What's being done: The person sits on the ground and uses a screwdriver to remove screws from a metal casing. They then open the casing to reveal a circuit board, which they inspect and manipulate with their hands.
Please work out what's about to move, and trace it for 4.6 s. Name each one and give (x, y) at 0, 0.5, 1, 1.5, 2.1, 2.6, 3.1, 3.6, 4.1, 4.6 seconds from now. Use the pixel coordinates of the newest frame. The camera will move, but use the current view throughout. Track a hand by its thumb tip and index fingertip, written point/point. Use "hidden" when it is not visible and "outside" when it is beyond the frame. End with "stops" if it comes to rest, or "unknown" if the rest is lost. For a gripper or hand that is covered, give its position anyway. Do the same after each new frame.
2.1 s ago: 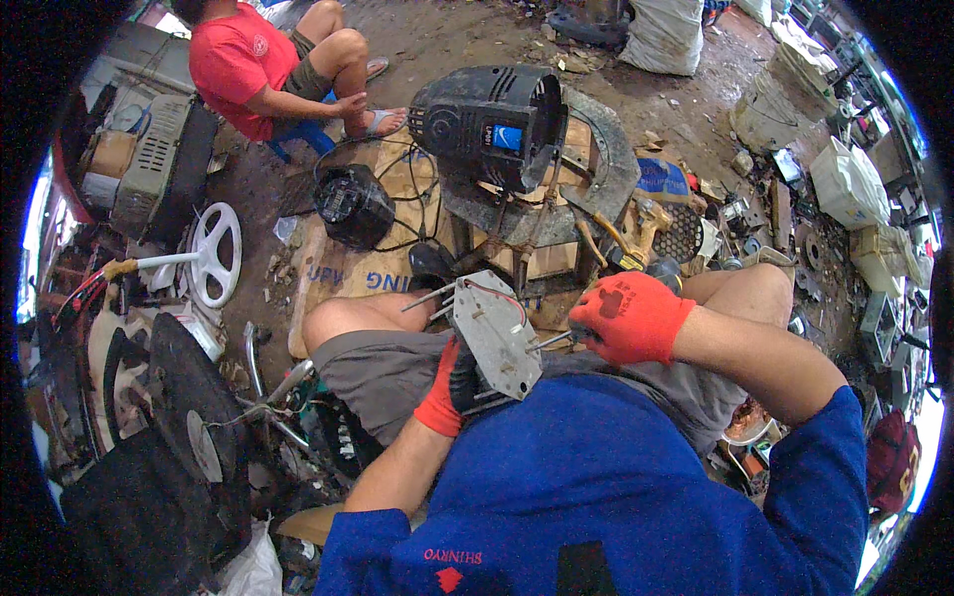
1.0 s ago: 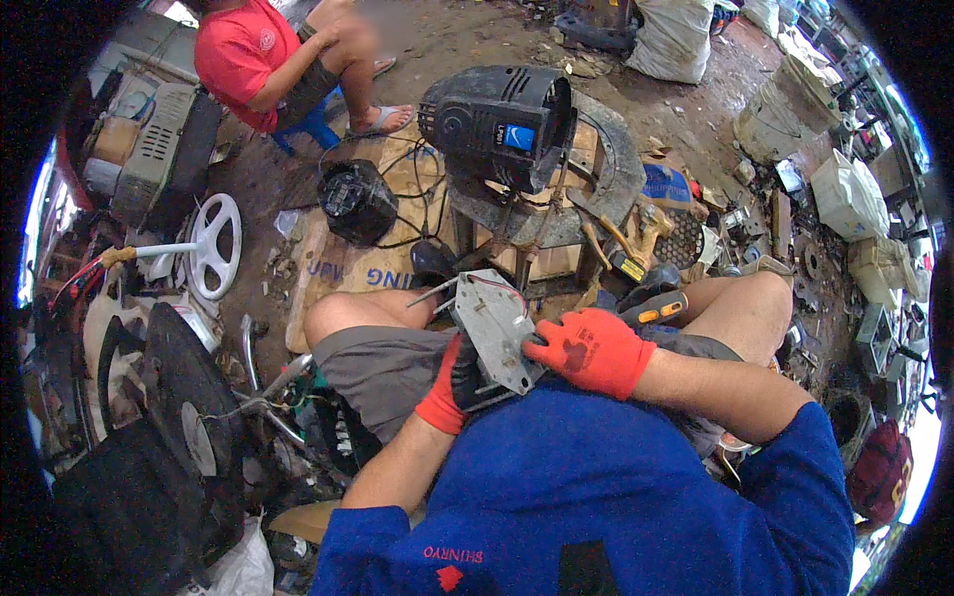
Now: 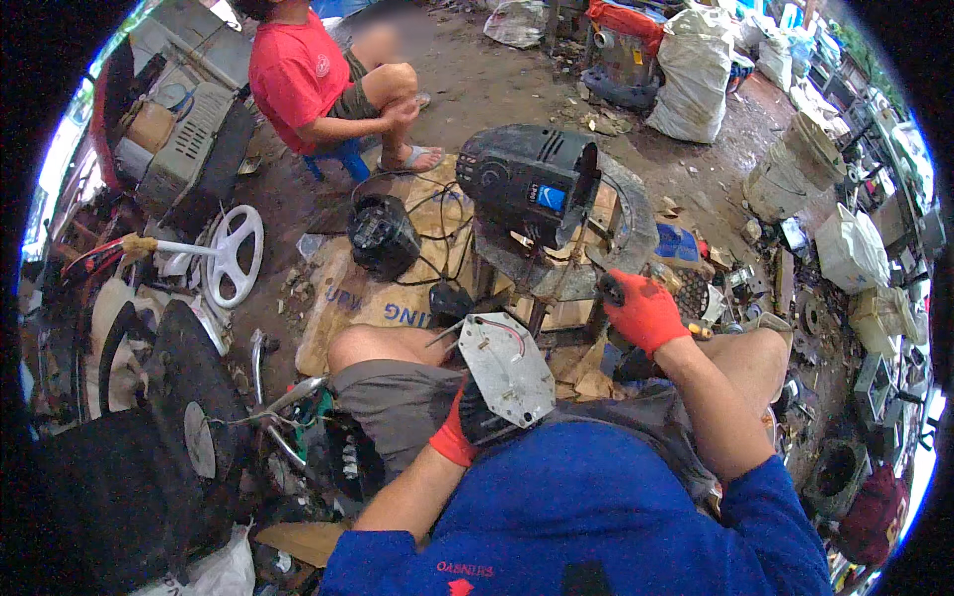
octagonal metal plate with rods and circuit board: (507, 368) (505, 369) (514, 370) (532, 347) (498, 297) (499, 332) (500, 373) (489, 385) (493, 390) (508, 390)
black and orange screwdriver: (695, 329) (652, 290) (649, 284) (633, 252) (355, 342) (335, 329) (645, 396) (622, 364) (612, 425) (614, 426)
left hand: (481, 354)/(516, 337) (490, 361)/(521, 344) (484, 355)/(517, 333) (524, 340)/(544, 325) (521, 337)/(539, 319) (492, 347)/(520, 322) (472, 348)/(513, 329) (446, 344)/(497, 330) (453, 357)/(496, 339) (481, 368)/(501, 334)
right hand: (607, 305)/(611, 279) (583, 294)/(582, 291) (583, 293)/(581, 288) (527, 292)/(510, 252) (349, 418)/(341, 415) (291, 417)/(284, 404) (649, 318)/(634, 305) (639, 410)/(633, 349) (641, 460)/(629, 420) (644, 461)/(637, 420)

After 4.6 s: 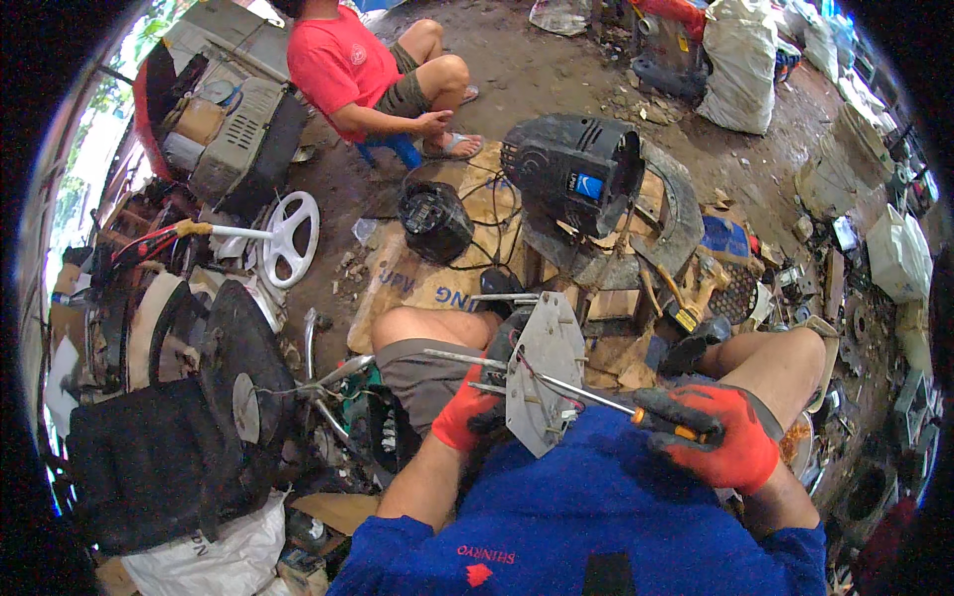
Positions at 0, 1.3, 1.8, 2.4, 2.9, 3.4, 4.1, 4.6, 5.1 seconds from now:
octagonal metal plate with rods and circuit board: (541, 372) (561, 385) (568, 396) (569, 398) (566, 382) (548, 394) (548, 394) (551, 389) (543, 380)
black and orange screwdriver: (638, 416) (667, 421) (677, 429) (678, 434) (672, 417) (650, 432) (654, 453) (655, 453) (650, 416)
left hand: (516, 349)/(539, 319) (531, 402)/(543, 366) (539, 400)/(558, 373) (535, 394)/(561, 380) (536, 395)/(553, 362) (510, 385)/(537, 357) (505, 398)/(508, 347) (531, 399)/(530, 348) (510, 363)/(521, 339)
right hand: (664, 454)/(661, 411) (709, 449)/(680, 414) (711, 460)/(689, 422) (700, 483)/(685, 422) (712, 461)/(690, 407) (697, 466)/(670, 419) (694, 481)/(669, 439) (690, 487)/(671, 440) (692, 456)/(674, 417)

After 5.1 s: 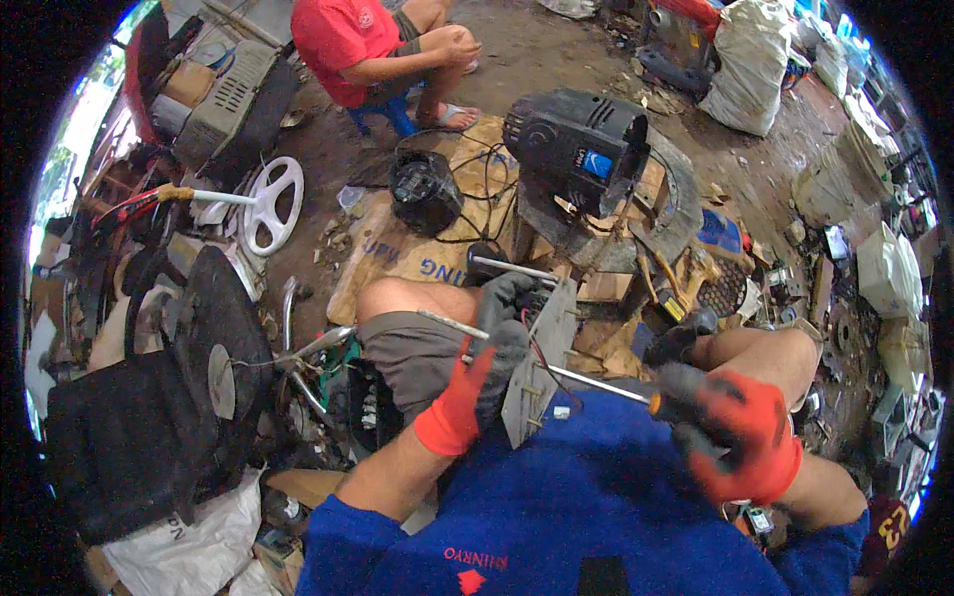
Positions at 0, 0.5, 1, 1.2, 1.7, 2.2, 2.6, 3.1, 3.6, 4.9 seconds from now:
octagonal metal plate with rods and circuit board: (537, 361) (529, 358) (520, 348) (521, 342) (525, 346) (521, 345) (519, 343) (531, 344) (522, 346) (537, 341)
black and orange screwdriver: (654, 404) (629, 390) (628, 380) (637, 367) (649, 362) (630, 365) (625, 364) (641, 362) (629, 364) (604, 355)
left hand: (503, 341)/(516, 316) (510, 339)/(516, 305) (466, 340)/(496, 285) (475, 337)/(498, 283) (481, 340)/(501, 294) (486, 345)/(508, 291) (487, 331)/(495, 290) (501, 332)/(509, 290) (498, 313)/(502, 285) (504, 332)/(515, 285)
right hand: (695, 446)/(679, 406) (686, 408)/(682, 367) (693, 362)/(676, 354) (699, 373)/(695, 346) (717, 371)/(701, 343) (707, 367)/(685, 338) (697, 368)/(680, 342) (702, 387)/(692, 349) (681, 402)/(673, 350) (615, 371)/(615, 336)

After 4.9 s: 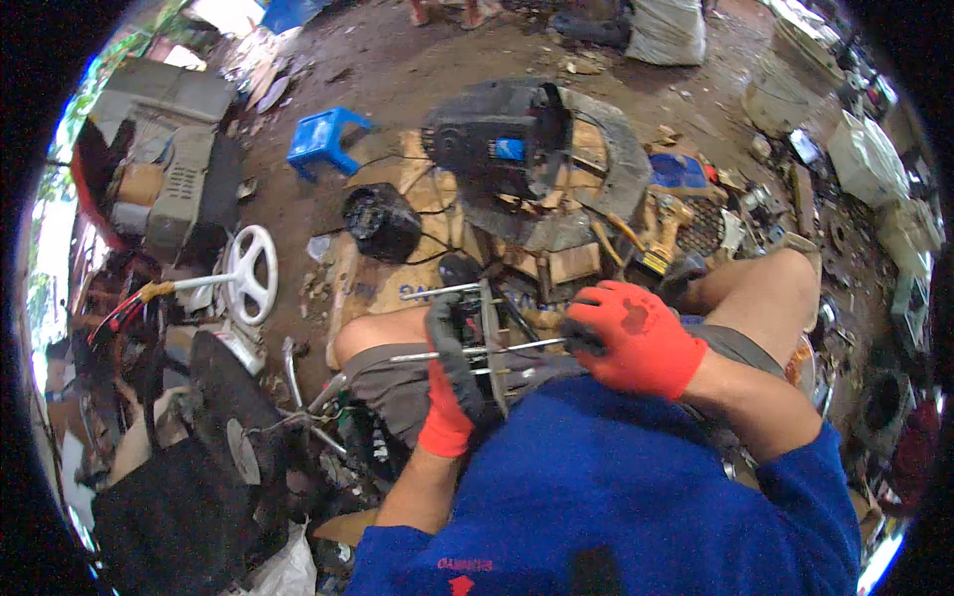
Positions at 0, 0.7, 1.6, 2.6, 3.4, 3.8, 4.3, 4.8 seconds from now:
octagonal metal plate with rods and circuit board: (489, 346) (494, 350) (516, 331) (527, 322) (478, 369) (473, 378) stops
black and orange screwdriver: (563, 340) (635, 336) hidden hidden (604, 351) (593, 386) (598, 379) (600, 381)
left hand: (447, 349)/(458, 297) (462, 336)/(470, 300) (482, 316)/(496, 294) (512, 300)/(541, 279) (437, 347)/(463, 319) (431, 353)/(453, 327) (435, 338)/(457, 323) (435, 340)/(458, 335)
right hand: (580, 353)/(569, 317) (548, 367)/(534, 330) (558, 344)/(549, 322) (338, 416)/(327, 379) (637, 393)/(622, 340) (631, 421)/(615, 377) (640, 413)/(623, 372) (635, 394)/(607, 386)

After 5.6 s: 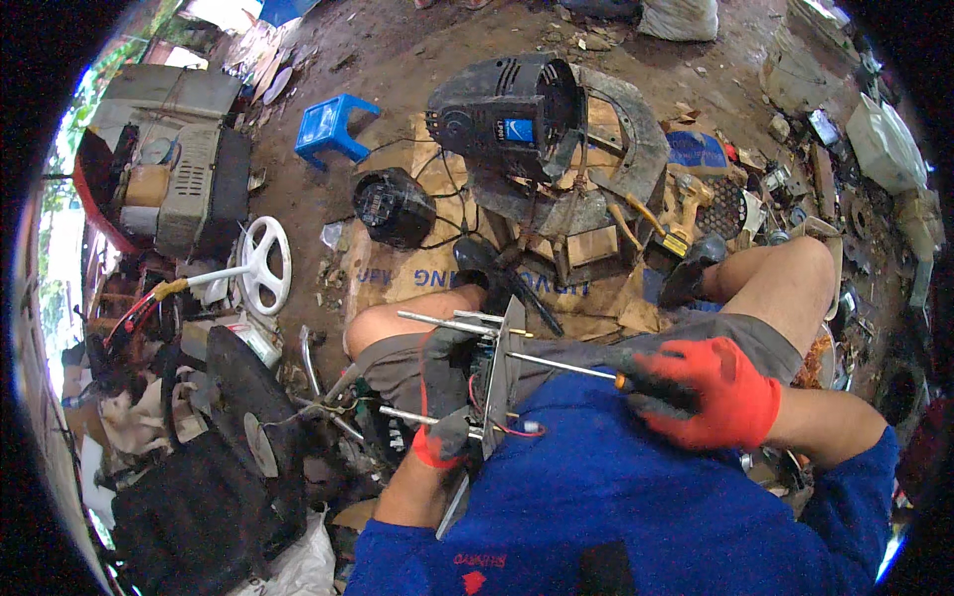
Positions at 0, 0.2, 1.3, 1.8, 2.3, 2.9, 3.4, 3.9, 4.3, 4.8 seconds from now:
octagonal metal plate with rods and circuit board: (498, 375) (489, 368) (488, 370) (528, 338) (535, 329) (533, 331) (530, 334) stops
black and orange screwdriver: (619, 381) (618, 371) (618, 361) (607, 319) (619, 305) stops
left hand: (452, 337)/(483, 331) (446, 335)/(478, 327) (461, 397)/(484, 307) (487, 311)/(517, 294) (499, 320)/(512, 290) (495, 326)/(510, 287) (488, 340)/(507, 294) (480, 343)/(502, 288) (491, 352)/(504, 288) (486, 349)/(500, 284)
right hand: (656, 424)/(627, 367) (682, 401)/(635, 354) (664, 396)/(645, 357) (672, 291)/(662, 269) (677, 298)/(662, 284) (679, 325)/(673, 289) (682, 323)/(672, 290) (681, 343)/(678, 292) (683, 321)/(673, 289) (679, 323)/(673, 288)

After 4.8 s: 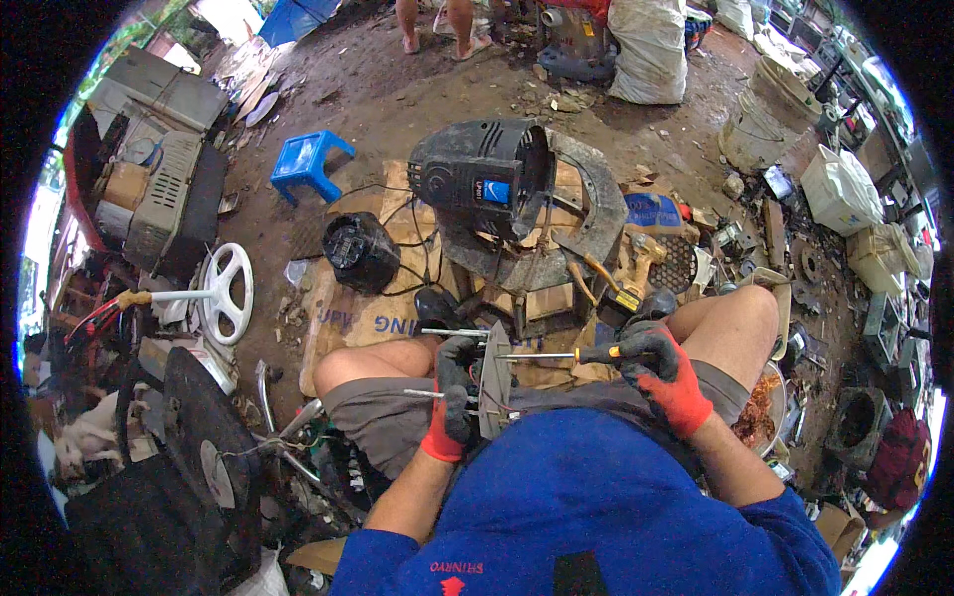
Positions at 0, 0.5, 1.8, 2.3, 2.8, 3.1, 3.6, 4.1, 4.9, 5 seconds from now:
black and orange screwdriver: (577, 355) (573, 354) (567, 337) (569, 336) (578, 345) (580, 342) (567, 344) (557, 351) (631, 343) (634, 346)
left hand: (456, 390)/(467, 332) (450, 383)/(475, 335) (452, 360)/(470, 324) (458, 358)/(475, 329) (472, 372)/(484, 333) (474, 371)/(486, 330) (477, 379)/(479, 329) (481, 380)/(483, 330) (483, 385)/(482, 331) (486, 387)/(484, 331)
right hand: (633, 367)/(627, 337) (633, 372)/(624, 338) (623, 356)/(617, 317) (617, 340)/(609, 314) (609, 349)/(605, 322) (603, 354)/(586, 311) (573, 360)/(565, 326) (564, 359)/(559, 334) (541, 363)/(536, 339) (539, 366)/(533, 344)

